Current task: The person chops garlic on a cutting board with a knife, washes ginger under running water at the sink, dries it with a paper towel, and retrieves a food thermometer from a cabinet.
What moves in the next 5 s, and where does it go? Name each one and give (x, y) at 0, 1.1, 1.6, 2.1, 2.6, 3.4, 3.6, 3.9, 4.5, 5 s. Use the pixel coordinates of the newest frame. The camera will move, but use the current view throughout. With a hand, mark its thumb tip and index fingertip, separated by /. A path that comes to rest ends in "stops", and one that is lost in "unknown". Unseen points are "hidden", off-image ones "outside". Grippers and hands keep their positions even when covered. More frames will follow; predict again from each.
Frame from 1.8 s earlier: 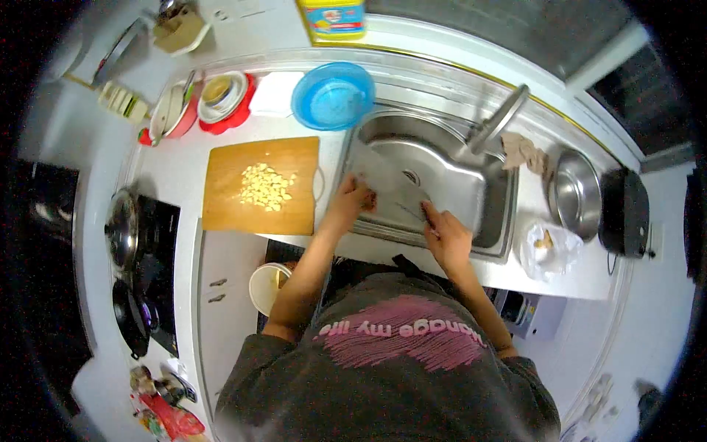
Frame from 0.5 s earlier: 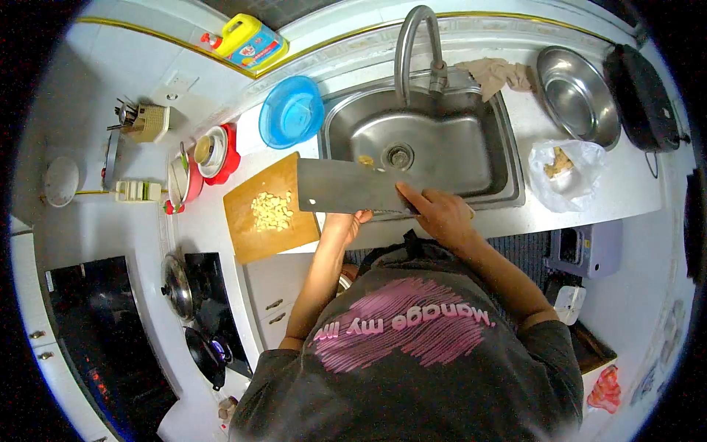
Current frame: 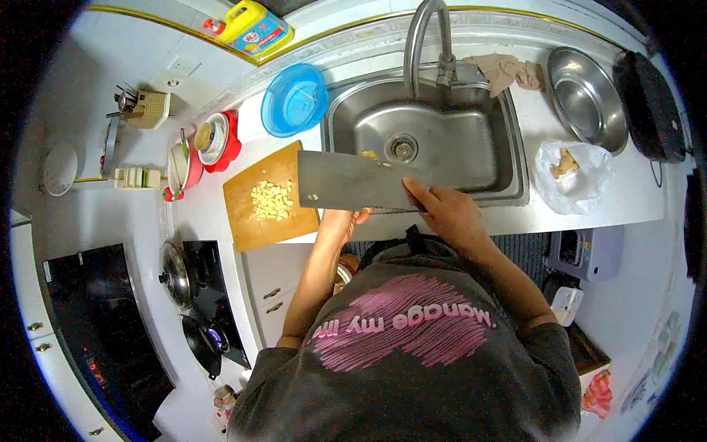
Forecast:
steel cleaver with yellow handle: (362, 183) (533, 174) hidden hidden hidden (540, 162) stops
long piece of ginger: (368, 156) (391, 167) (344, 121) (337, 109) (361, 116) (422, 136) (415, 139) (405, 130) (401, 115) (415, 133)
brown dishcloth: (505, 73) (505, 73) (505, 73) (504, 70) (507, 62) (427, 111) (436, 123) (443, 144) (512, 78) (512, 78)
metal faucet handle: (468, 84) (468, 84) (468, 84) (468, 84) (468, 84) (468, 84) (468, 84) (468, 84) (457, 80) (454, 89)
left hand: (360, 184)/(365, 185) (377, 148)/(396, 157) (347, 138)/(347, 110) (353, 140)/(329, 106) (385, 137)/(360, 109) (425, 134)/(427, 120) (406, 144)/(412, 135) (412, 147)/(403, 128) (402, 108)/(406, 119) (414, 122)/(416, 123)
right hand: (423, 209)/(409, 181) (535, 207)/(551, 193) (508, 108)/(513, 105) (506, 88)/(511, 77) (531, 72)/(523, 67) (446, 105)/(440, 101) (450, 113)/(436, 105) (432, 120)/(426, 119) (458, 81)/(467, 86) (419, 103)/(414, 101)

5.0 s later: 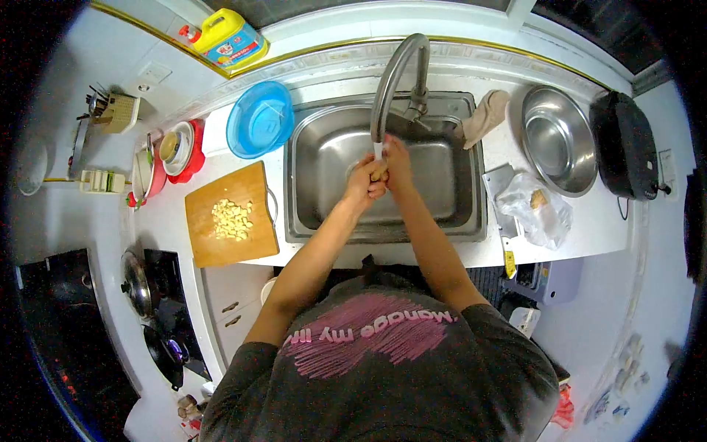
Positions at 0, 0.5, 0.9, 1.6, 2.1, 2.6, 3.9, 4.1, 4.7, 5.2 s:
long piece of ginger: (378, 171) (375, 173) (374, 174) hidden hidden (372, 169) (391, 159) (382, 155) (382, 151) (281, 311)
left hand: (378, 160)/(380, 162) (371, 162)/(364, 152) (372, 162)/(373, 172) (370, 155)/(381, 169) (373, 160)/(373, 167) (361, 161)/(366, 171) (391, 149)/(399, 153) (393, 159)/(391, 159) (378, 186)/(369, 162) (272, 284)/(265, 272)
right hand: (385, 140)/(380, 137) (367, 151)/(363, 152) (376, 145)/(373, 151) (374, 147)/(383, 139) (372, 145)/(382, 132) (368, 158)/(380, 141) (423, 124)/(433, 127) (420, 126)/(424, 130) (370, 146)/(367, 151) (371, 202)/(384, 193)

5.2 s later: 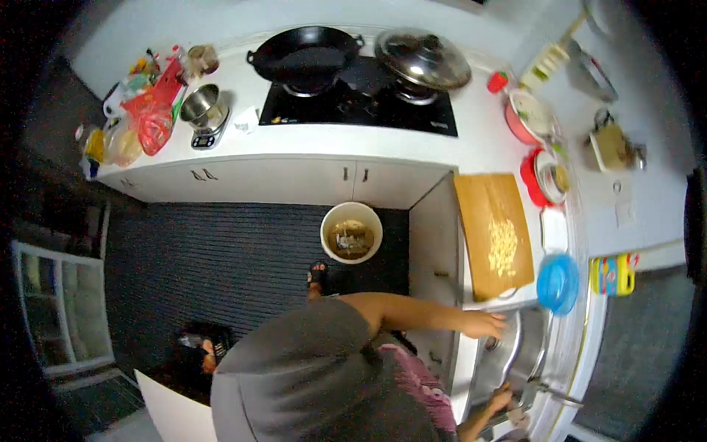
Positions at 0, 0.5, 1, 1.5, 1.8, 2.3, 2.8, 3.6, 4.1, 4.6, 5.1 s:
long piece of ginger: (444, 326) (306, 217) (255, 243) hidden hidden hidden hidden hidden hidden hidden hidden
white paper towel: (245, 118) (245, 118) (245, 118) (259, 188) (305, 196) (275, 188) (250, 215) (129, 295) (96, 286) (75, 312) hidden
left hand: (490, 339)/(503, 337) (312, 216)/(318, 218) (251, 240)/(260, 239) (252, 201)/(250, 191) (283, 203)/(285, 191) (258, 190)/(273, 190) (239, 213)/(254, 215) (133, 297)/(115, 285) (90, 290)/(92, 288) (76, 318)/(75, 310) (65, 316)/(67, 314)
right hand: (504, 380)/(505, 384) (303, 229)/(303, 221) (236, 133)/(235, 120) (251, 209)/(254, 201) (296, 196)/(289, 204) (272, 208)/(276, 201) (252, 224)/(257, 225) (127, 295)/(126, 291) (95, 281)/(98, 282) (76, 310)/(76, 310) (63, 311)/(65, 314)

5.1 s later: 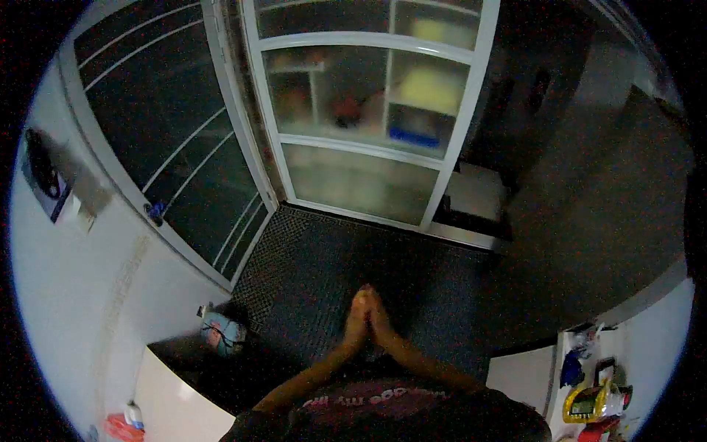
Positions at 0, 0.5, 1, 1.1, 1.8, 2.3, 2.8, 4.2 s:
white-framed frosted glass sliding door: (365, 105) (365, 105) (365, 105) (365, 105) (336, 81) (348, 71) (367, 67) (424, 72)
left hand: (358, 302)/(361, 293) (344, 201)/(341, 199) (269, 136)/(272, 140) (262, 112)/(264, 115) (259, 70)/(256, 73) (281, 72)/(275, 69) (294, 120)/(297, 117) (371, 90)/(370, 77)
right hand: (369, 300)/(362, 292) (371, 184)/(368, 195) (373, 148)/(369, 156) (373, 146)/(370, 153) (336, 134)/(339, 140) (322, 122)/(328, 123) (337, 93)/(347, 92) (399, 109)/(409, 108)

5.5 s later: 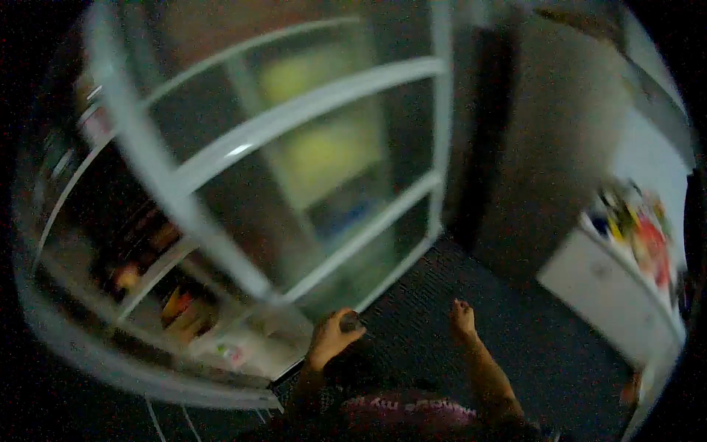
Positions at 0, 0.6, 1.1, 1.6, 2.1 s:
long piece of ginger: hidden (560, 382) (588, 413) (631, 398) hidden
dial food thermometer with long probe: (350, 322) (563, 278) (643, 265) (668, 270) (688, 256)
left hand: (364, 331)/(351, 311) (568, 286)/(564, 273) (645, 272)/(644, 263) (669, 276)/(669, 268) (688, 260)/(689, 252)
right hand: (453, 301)/(451, 303) (570, 378)/(567, 374) (593, 416)/(588, 413) (633, 400)/(630, 397) unknown

